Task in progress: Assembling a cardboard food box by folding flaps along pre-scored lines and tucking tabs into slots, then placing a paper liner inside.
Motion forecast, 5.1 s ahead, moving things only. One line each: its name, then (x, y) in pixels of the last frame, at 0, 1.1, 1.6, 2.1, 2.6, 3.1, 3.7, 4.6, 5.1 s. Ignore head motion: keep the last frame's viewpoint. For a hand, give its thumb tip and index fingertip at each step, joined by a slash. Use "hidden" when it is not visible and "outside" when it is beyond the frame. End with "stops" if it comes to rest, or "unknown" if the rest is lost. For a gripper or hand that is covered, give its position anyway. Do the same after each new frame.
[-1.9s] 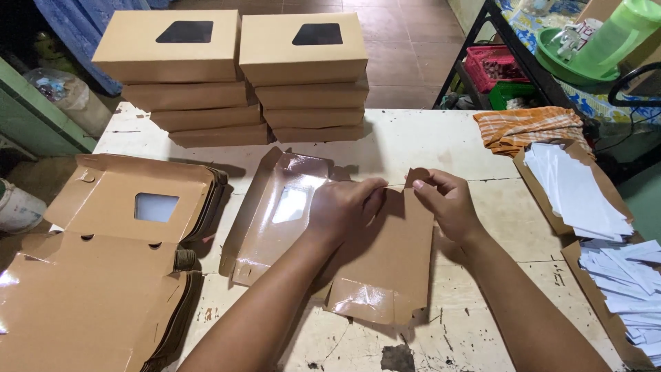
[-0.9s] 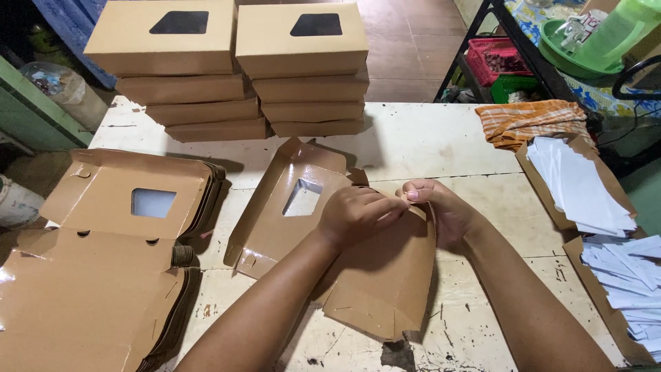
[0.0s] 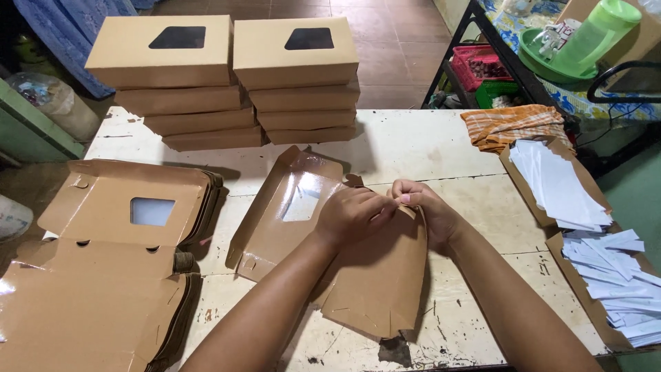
brown cardboard food box with window: (335, 242) (329, 239) (325, 235) (344, 224) (348, 214) (333, 202) (327, 200) stops
left hand: (390, 205)/(390, 207) (377, 193)/(379, 194) (374, 191)/(376, 185) (415, 294)/(395, 260) (400, 245)/(402, 239) (381, 204)/(379, 206) (379, 211)/(380, 212) (376, 211)/(381, 212) (373, 210)/(379, 213)
right hand: (401, 200)/(401, 203) (401, 212)/(366, 177) (395, 186)/(383, 187) (422, 177)/(414, 184) (426, 172)/(411, 168) (417, 202)/(418, 200) (392, 203)/(411, 211) (383, 208)/(394, 195) (382, 213)/(379, 187)

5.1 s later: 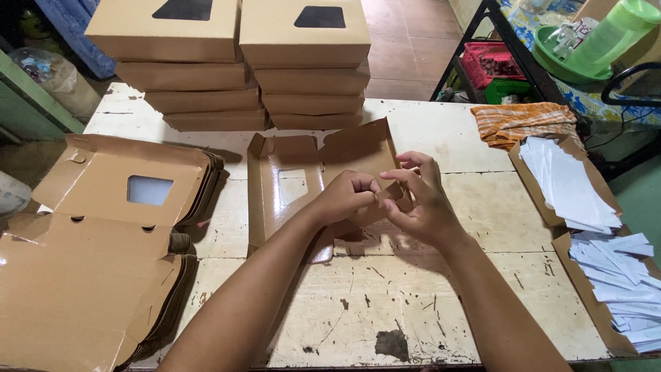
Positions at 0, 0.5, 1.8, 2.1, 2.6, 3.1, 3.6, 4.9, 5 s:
brown cardboard food box with window: (326, 186) (331, 191) (336, 190) (334, 189) (347, 180) (327, 151) (422, 164) (439, 196) (438, 196)
left hand: (375, 201)/(381, 204) (388, 205)/(392, 200) (402, 202)/(403, 202) (402, 206)/(399, 203) (438, 292)/(426, 279) (392, 214)/(392, 203) (372, 167)/(382, 159) (387, 185)/(392, 154) (386, 184)/(392, 154)
right hand: (384, 204)/(382, 177) (392, 192)/(387, 171) (413, 195)/(400, 167) (417, 200)/(413, 200) (461, 195)/(463, 196) (423, 201)/(435, 205) (377, 210)/(383, 211) (411, 227)/(410, 228) (409, 221)/(408, 222)

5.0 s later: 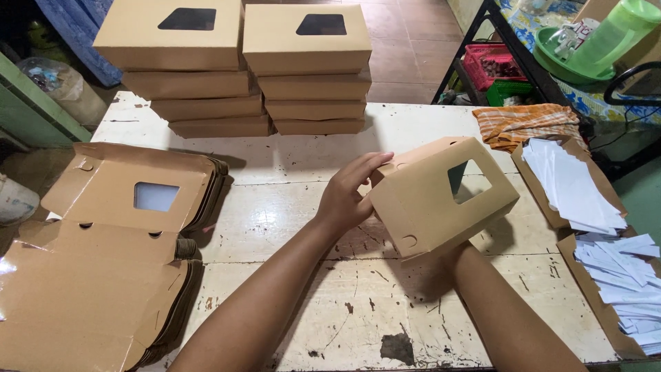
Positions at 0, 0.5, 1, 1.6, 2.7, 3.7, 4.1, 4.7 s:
brown cardboard food box with window: (439, 196) (438, 195) (430, 157) (432, 150) (377, 142) (378, 156) (355, 157) (357, 150)
left hand: (387, 184)/(392, 154) (382, 184)/(387, 156) (374, 168)/(359, 197) (379, 174)/(371, 202) (310, 138)/(332, 142) (355, 154)/(316, 121) (407, 199)/(401, 189) (397, 203)/(394, 194)
right hand: (411, 221)/(409, 223) (401, 199)/(398, 200) (391, 195)/(390, 188) (388, 199)/(388, 198) (454, 159)/(433, 156) (413, 170)/(412, 176) (409, 176)/(403, 183) (398, 197)/(399, 189)

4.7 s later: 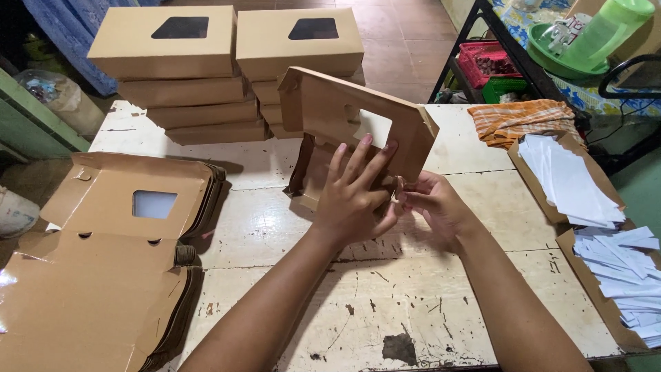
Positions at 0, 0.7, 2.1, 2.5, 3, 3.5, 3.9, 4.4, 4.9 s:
brown cardboard food box with window: (351, 150) (358, 150) (354, 146) (355, 145) (362, 147) (374, 162) (360, 182) (342, 174) (350, 172)
left hand: (392, 202)/(389, 192) (396, 202)/(394, 197) (393, 204)/(388, 201) (392, 204)/(387, 201) (403, 201)/(393, 195) (419, 226)/(395, 216) (413, 225)/(386, 219) (405, 194)/(379, 201) (403, 191)/(402, 188)
right hand: (393, 195)/(394, 187) (394, 197)/(390, 179) (397, 188)/(396, 190) (387, 190)/(386, 189) (396, 197)/(381, 181) (395, 190)/(392, 187) (414, 181)/(427, 182) (405, 182)/(410, 181) (420, 176)/(423, 178)

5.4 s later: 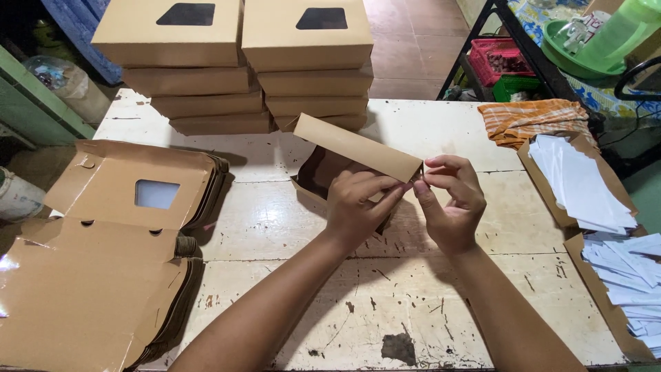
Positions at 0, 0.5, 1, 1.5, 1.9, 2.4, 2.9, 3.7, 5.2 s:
brown cardboard food box with window: (353, 167) (353, 159) (352, 170) (361, 174) (416, 185) (415, 177) (412, 176) (435, 179) (436, 178)
left hand: (404, 186)/(401, 186) (399, 183)/(396, 185) (399, 195)/(407, 187) (407, 207)/(419, 188) (406, 233)/(420, 230) (362, 159)/(359, 143) (360, 159)/(354, 162) (391, 188)/(388, 181) (395, 183)/(390, 181)
right hand: (416, 180)/(421, 179) (401, 190)/(410, 176) (406, 185)/(416, 177) (420, 181)/(434, 189) (487, 173)/(496, 170) (490, 169)/(500, 162) (458, 178)/(464, 168) (416, 178)/(422, 185) (409, 187)/(408, 189)

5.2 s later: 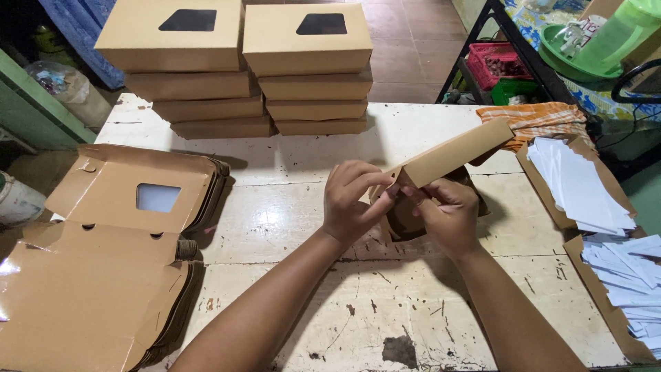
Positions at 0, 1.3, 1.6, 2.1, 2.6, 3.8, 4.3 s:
brown cardboard food box with window: (436, 181) (441, 181) (443, 185) (444, 185) (442, 182) (454, 197) (445, 188)
left hand: (395, 185)/(390, 183) (400, 184)/(395, 182) (398, 184)/(392, 181) (402, 188)/(400, 182) (405, 188)/(403, 182) (412, 205)/(416, 200) (399, 196)/(412, 181)
right hand: (409, 189)/(408, 192) (410, 188)/(407, 193) (407, 189)/(404, 200) (413, 184)/(415, 187) (409, 184)/(409, 186) (403, 199)/(399, 195) (383, 203)/(390, 199)

